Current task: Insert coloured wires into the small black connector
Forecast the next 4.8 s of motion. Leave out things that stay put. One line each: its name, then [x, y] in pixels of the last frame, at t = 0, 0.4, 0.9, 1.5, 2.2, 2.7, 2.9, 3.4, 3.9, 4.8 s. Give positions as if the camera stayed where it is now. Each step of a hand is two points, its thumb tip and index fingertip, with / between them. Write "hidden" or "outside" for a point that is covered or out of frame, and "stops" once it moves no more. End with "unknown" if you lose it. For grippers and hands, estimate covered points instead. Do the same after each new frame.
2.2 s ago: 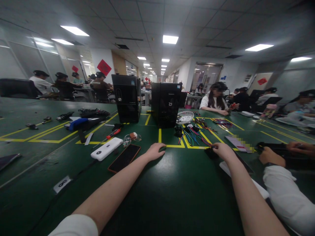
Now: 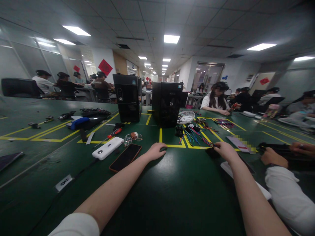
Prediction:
small black connector with coloured wires: [212, 153] [212, 152] [211, 152] [210, 152] [211, 152] [211, 152] [211, 152] [211, 153] [211, 153] [191, 149]
right hand: [215, 148]/[213, 146] [216, 150]/[212, 148] [215, 150]/[211, 147] [213, 151]/[210, 150] [216, 148]/[213, 146] [215, 149]/[212, 146] [214, 148]/[211, 148] [220, 153]/[216, 151] [220, 153]/[214, 151] [194, 152]/[191, 148]

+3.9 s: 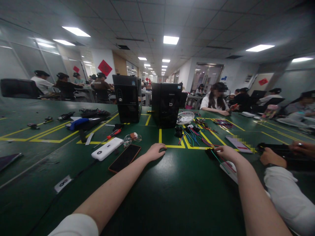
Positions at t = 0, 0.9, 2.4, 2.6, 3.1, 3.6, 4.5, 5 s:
small black connector with coloured wires: [210, 153] [191, 150] [163, 147] stops
left hand: [165, 152]/[167, 149] [165, 151]/[167, 148] [160, 143]/[161, 143] [160, 143]/[161, 143] [161, 144]/[162, 144] stops
right hand: [219, 154]/[213, 152] [193, 152]/[190, 148] [169, 151]/[163, 144] [169, 151]/[163, 144] [169, 151]/[163, 145] [168, 151]/[164, 144] [174, 145]/[173, 146] [175, 142]/[173, 143]

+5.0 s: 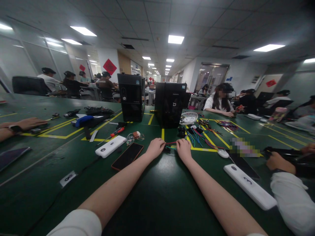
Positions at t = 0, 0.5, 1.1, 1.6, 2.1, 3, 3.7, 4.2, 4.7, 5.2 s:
right hand: [178, 142]/[176, 143] [169, 148]/[166, 146] [166, 145]/[164, 145] [167, 146]/[165, 145] [167, 145]/[165, 145] [170, 147]/[168, 143] [172, 144]/[170, 146] [172, 144]/[170, 145] [168, 148]/[166, 144] [167, 141]/[166, 142]

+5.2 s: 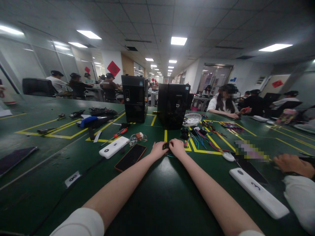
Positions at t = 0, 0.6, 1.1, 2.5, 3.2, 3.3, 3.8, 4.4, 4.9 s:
small black connector with coloured wires: [166, 147] [166, 147] [167, 147] [168, 145] [202, 154] [211, 156] [216, 159] stops
right hand: [170, 143]/[169, 144] [171, 143]/[169, 144] [171, 143]/[170, 143] [174, 156]/[173, 154] [198, 154]/[205, 158] [206, 155]/[213, 160] [221, 153]/[219, 154] [221, 155]/[219, 154] [219, 155]/[217, 155]

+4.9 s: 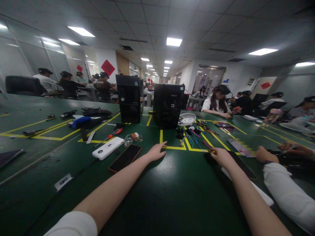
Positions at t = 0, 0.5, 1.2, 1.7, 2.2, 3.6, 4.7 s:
right hand: [211, 153]/[210, 153] [212, 154]/[210, 155] [219, 154]/[216, 152] [219, 155]/[215, 153] [217, 156]/[214, 157] [219, 158]/[216, 158] [210, 157]/[214, 160]

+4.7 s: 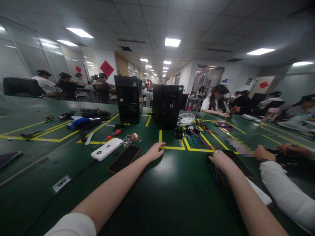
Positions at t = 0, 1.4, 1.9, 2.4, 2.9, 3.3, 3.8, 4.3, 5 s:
small black connector with coloured wires: [210, 158] [163, 150] [162, 151] [163, 151] [162, 151] [162, 151] [162, 151] [163, 150] [162, 146]
left hand: [164, 150]/[167, 144] [160, 143]/[161, 146] [159, 143]/[161, 146] [159, 143]/[162, 145] [160, 143]/[162, 144] [160, 144]/[162, 144] [160, 144]/[162, 143] [160, 143]/[162, 142] [165, 150]/[165, 143]
right hand: [209, 156]/[213, 159] [168, 154]/[164, 148] [168, 155]/[164, 147] [168, 157]/[163, 149] [165, 155]/[163, 148] [166, 156]/[163, 148] [166, 156]/[163, 148] [169, 154]/[165, 147] [167, 148]/[164, 147]

